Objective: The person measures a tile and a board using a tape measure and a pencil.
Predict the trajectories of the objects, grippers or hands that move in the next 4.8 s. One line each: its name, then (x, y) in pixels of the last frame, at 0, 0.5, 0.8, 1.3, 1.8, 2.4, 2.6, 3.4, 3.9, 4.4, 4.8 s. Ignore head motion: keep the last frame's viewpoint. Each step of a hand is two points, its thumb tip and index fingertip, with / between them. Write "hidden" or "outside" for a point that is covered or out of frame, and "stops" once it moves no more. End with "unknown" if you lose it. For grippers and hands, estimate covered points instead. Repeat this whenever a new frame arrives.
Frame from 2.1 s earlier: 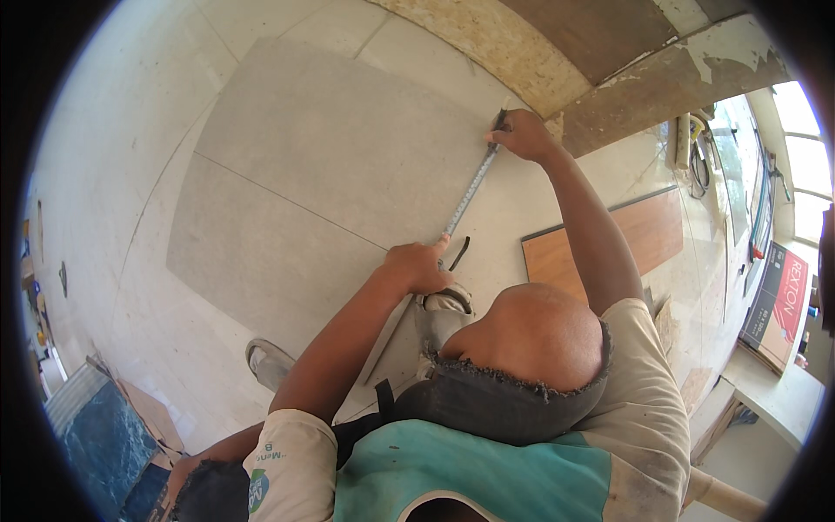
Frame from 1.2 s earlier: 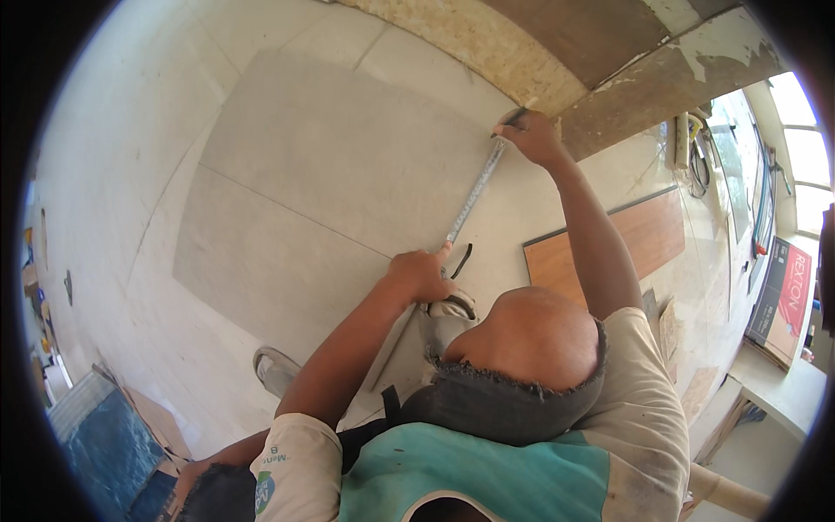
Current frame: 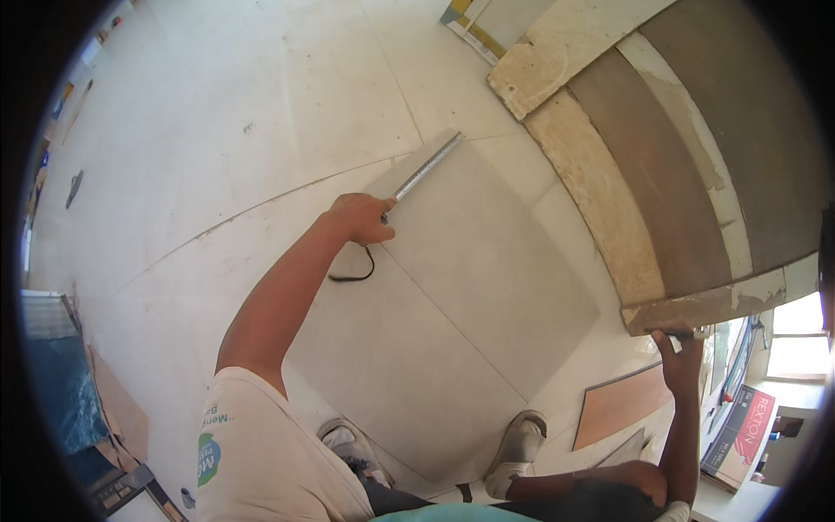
red and grey tape measure: (382, 217) (375, 208) (372, 207) (374, 206) stops
black marking pen with cream end: (681, 334) (650, 330) (596, 267) (512, 192) (482, 138) (469, 120) (468, 119) (464, 123) (465, 123) (465, 125) (478, 116)
left hand: (384, 234)/(389, 202) (376, 225)/(386, 194) stops
right hand: (655, 334)/(659, 328) (628, 337)/(634, 329) (574, 283)/(579, 273) (494, 201)/(500, 199) (465, 147)/(469, 149) (454, 127)/(458, 129) (453, 128)/(457, 129) (452, 130)/(456, 132) (450, 131)/(456, 133) (451, 132)/(455, 134) (460, 120)/(467, 118)

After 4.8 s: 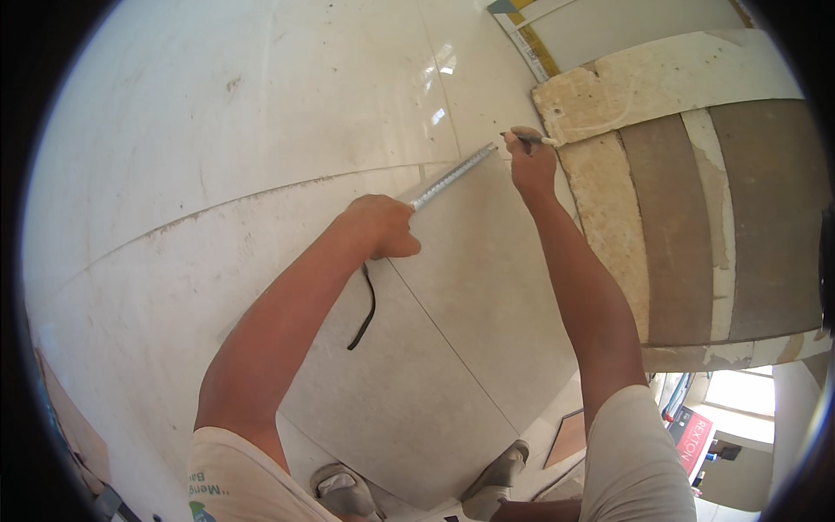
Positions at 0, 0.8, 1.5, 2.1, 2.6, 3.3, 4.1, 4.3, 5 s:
red and grey tape measure: (402, 223) (430, 236) (409, 397) (557, 401) (589, 360) stops
black marking pen with cream end: (528, 138) (675, 373) (628, 438) (559, 448) (563, 462) (591, 428) (629, 371) (623, 383) (562, 388)
orange-brown wooden board: (569, 437) (569, 437) (569, 437) (569, 437) (569, 437) (657, 482) (610, 357) (537, 352) (534, 331)
left hand: (401, 245)/(394, 233) (434, 263)/(442, 213) (411, 380)/(388, 314) (566, 401)/(554, 381) (564, 412)/(557, 395) (554, 467)/(553, 459) (587, 379)/(577, 356) (512, 371)/(500, 356) (462, 336)/(438, 335)
right hand: (509, 137)/(512, 135) (661, 365)/(658, 357) (622, 435)/(615, 437) (554, 445)/(548, 452) (559, 455)/(551, 459) (588, 481)/(570, 479) (630, 370)/(624, 369) (621, 377)/(612, 383) (554, 384)/(552, 394)

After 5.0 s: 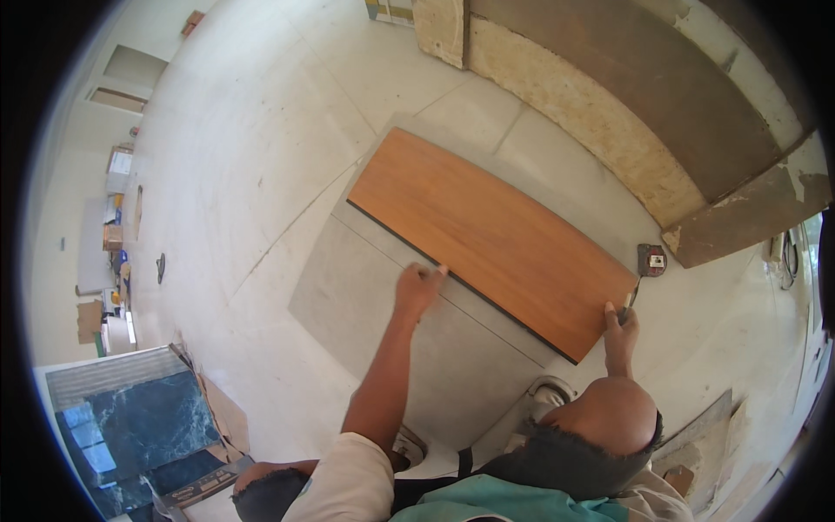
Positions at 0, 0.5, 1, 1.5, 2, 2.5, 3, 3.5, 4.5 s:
black marking pen with cream end: (625, 309) (614, 306) (611, 302) (608, 306) (609, 306) (612, 303) (615, 305) (608, 298) (616, 306)
left hand: (445, 267)/(429, 272) (373, 188)/(347, 177) (371, 178)/(352, 170) (369, 181)/(351, 172) (371, 180)/(356, 173) (372, 185)/(364, 181) (378, 187)/(355, 176) (367, 180)/(363, 164) (392, 193)/(362, 169)

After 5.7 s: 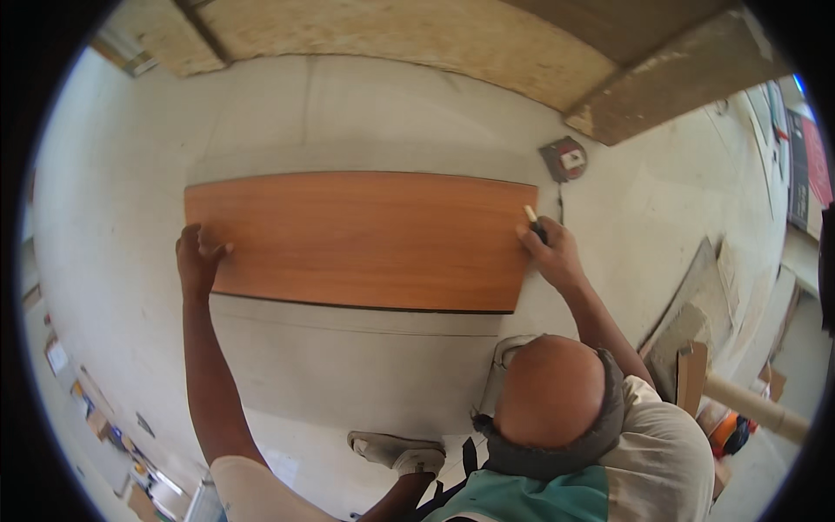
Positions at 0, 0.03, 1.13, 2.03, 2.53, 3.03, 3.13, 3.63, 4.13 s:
black marking pen with cream end: (536, 226) (537, 224) (535, 229) (547, 225) (305, 136) (202, 150) (204, 150) (201, 153) (279, 133)
orange-brown wooden board: (365, 240) (363, 239) (356, 237) (359, 226) stops
left hand: (226, 246)/(199, 227) (229, 247)/(203, 228) (253, 240)/(217, 228) (297, 233)/(250, 219) (306, 231)/(256, 217) (308, 231)/(256, 214) (307, 230)/(255, 213) (309, 231)/(257, 213) (303, 232)/(253, 216)
right hand: (523, 229)/(536, 240) (524, 229)/(536, 241) (520, 231)/(534, 247) (532, 228)/(551, 241) (285, 143)/(317, 139) (191, 160)/(204, 160) (191, 160)/(205, 160) (192, 165)/(206, 162) (267, 147)/(283, 147)

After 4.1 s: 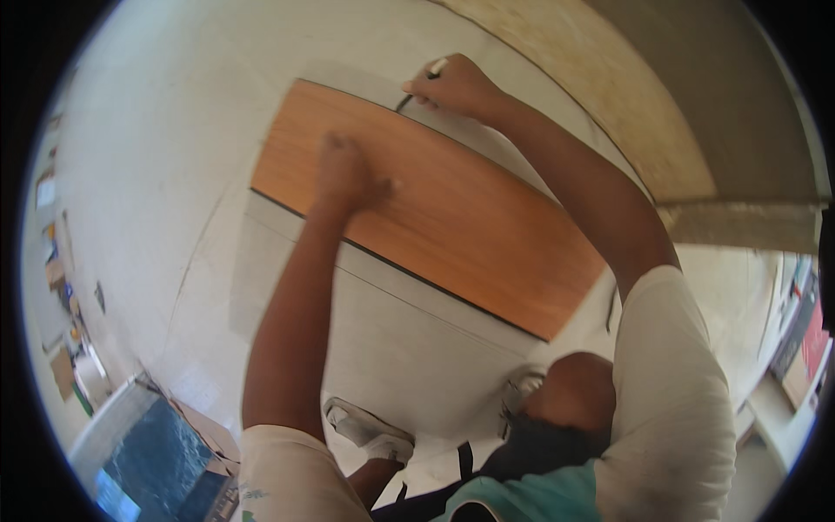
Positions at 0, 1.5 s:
black marking pen with cream end: (423, 84) (648, 249)
left hand: (389, 187)/(342, 146) (365, 178)/(324, 140)
right hand: (405, 89)/(417, 97) (644, 242)/(646, 238)

